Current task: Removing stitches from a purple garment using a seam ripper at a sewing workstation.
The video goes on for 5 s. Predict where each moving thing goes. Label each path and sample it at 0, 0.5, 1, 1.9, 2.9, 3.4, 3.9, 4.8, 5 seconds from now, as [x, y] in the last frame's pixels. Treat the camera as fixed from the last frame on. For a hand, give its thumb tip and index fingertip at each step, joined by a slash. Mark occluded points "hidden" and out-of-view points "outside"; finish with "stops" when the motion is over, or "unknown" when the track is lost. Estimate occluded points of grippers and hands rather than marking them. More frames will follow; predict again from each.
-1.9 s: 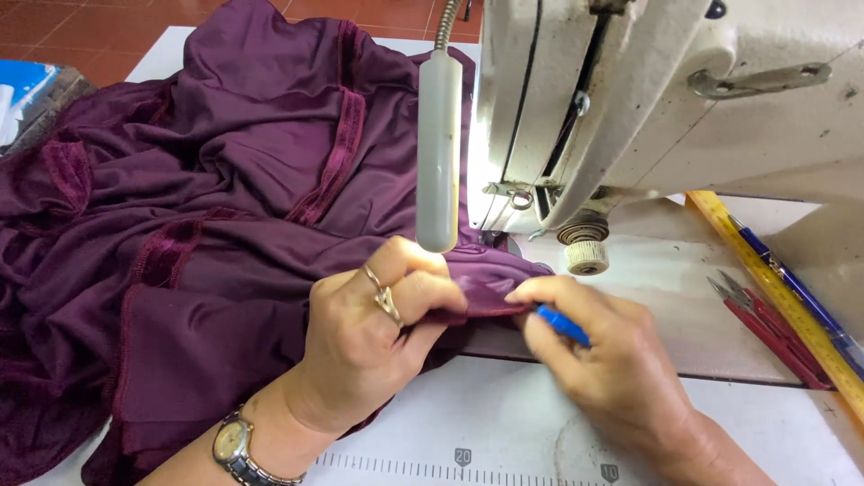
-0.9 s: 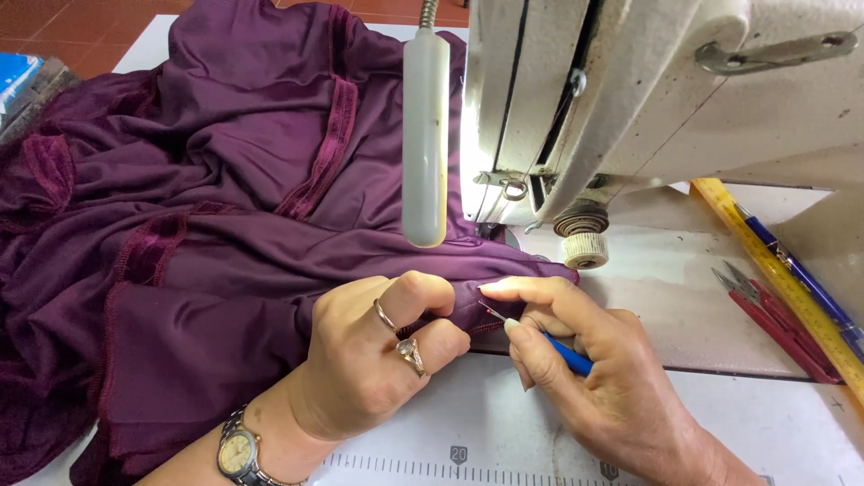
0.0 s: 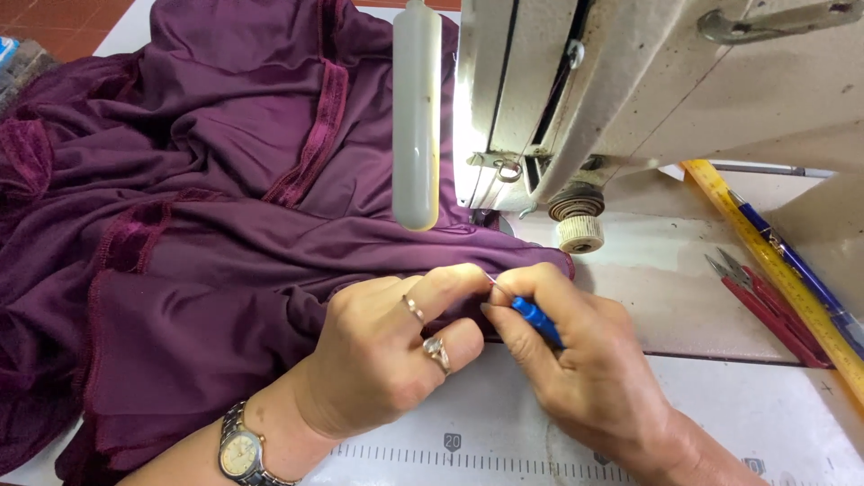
blue seam ripper: [535, 319] [571, 314] [547, 317] [577, 327] [538, 335] stops
left hand: [471, 304]/[477, 281] [458, 296]/[463, 322] [448, 273]/[447, 317] [430, 263]/[448, 293] [440, 275]/[435, 306] [444, 279]/[440, 309] [451, 287]/[437, 305] [453, 285]/[440, 308] [458, 291]/[442, 306]
right hand: [495, 317]/[499, 308] [518, 305]/[521, 296] [484, 333]/[503, 282] [535, 292]/[502, 272] [501, 315]/[483, 291] [494, 314]/[484, 290] [492, 310]/[476, 275] stops

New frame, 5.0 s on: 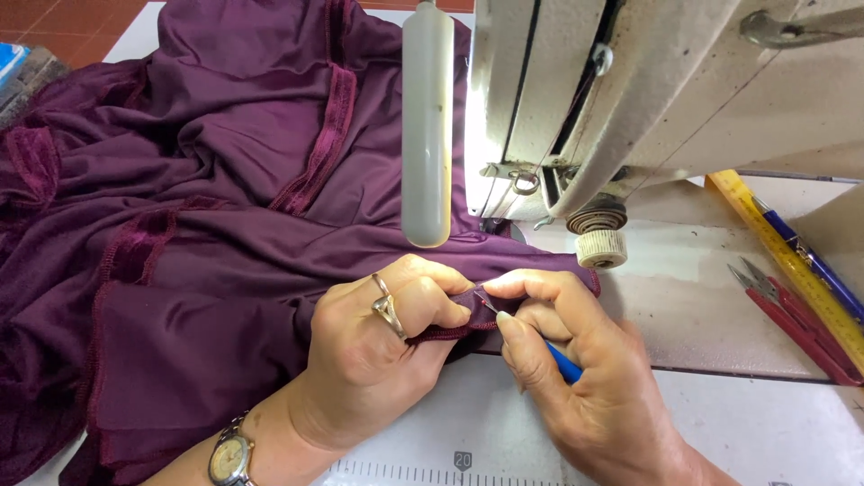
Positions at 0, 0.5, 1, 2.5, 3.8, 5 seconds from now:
left hand: [471, 305]/[455, 321] [471, 310]/[455, 325] [468, 312]/[455, 329] [471, 309]/[455, 334] [460, 305]/[452, 328] [470, 313]/[457, 339]

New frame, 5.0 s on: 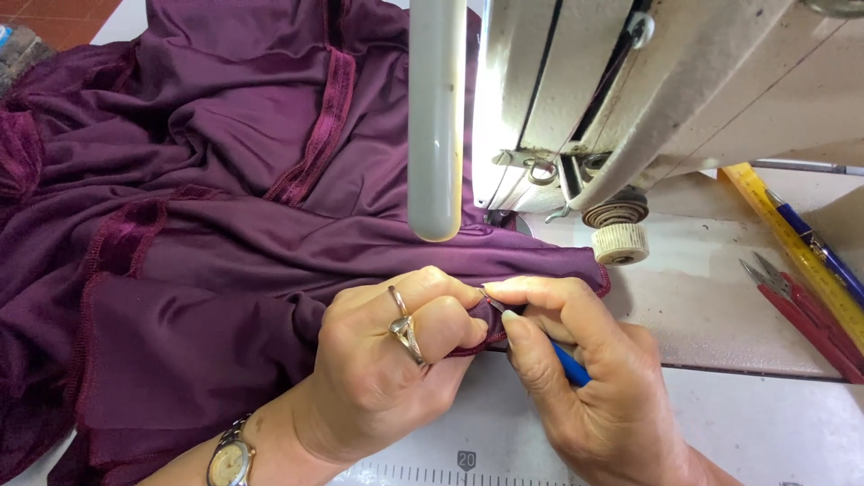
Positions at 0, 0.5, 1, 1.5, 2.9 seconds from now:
blue seam ripper: [556, 351] [571, 355] [579, 319] [574, 321] [570, 347]
left hand: [479, 310]/[466, 338] [494, 324]/[467, 361] [476, 287]/[476, 303] [467, 288]/[476, 325] [463, 290]/[483, 301]
right hand: [517, 331]/[498, 294] [518, 317]/[500, 303] [534, 297]/[515, 278] [516, 303]/[519, 303] [525, 323]/[499, 283]

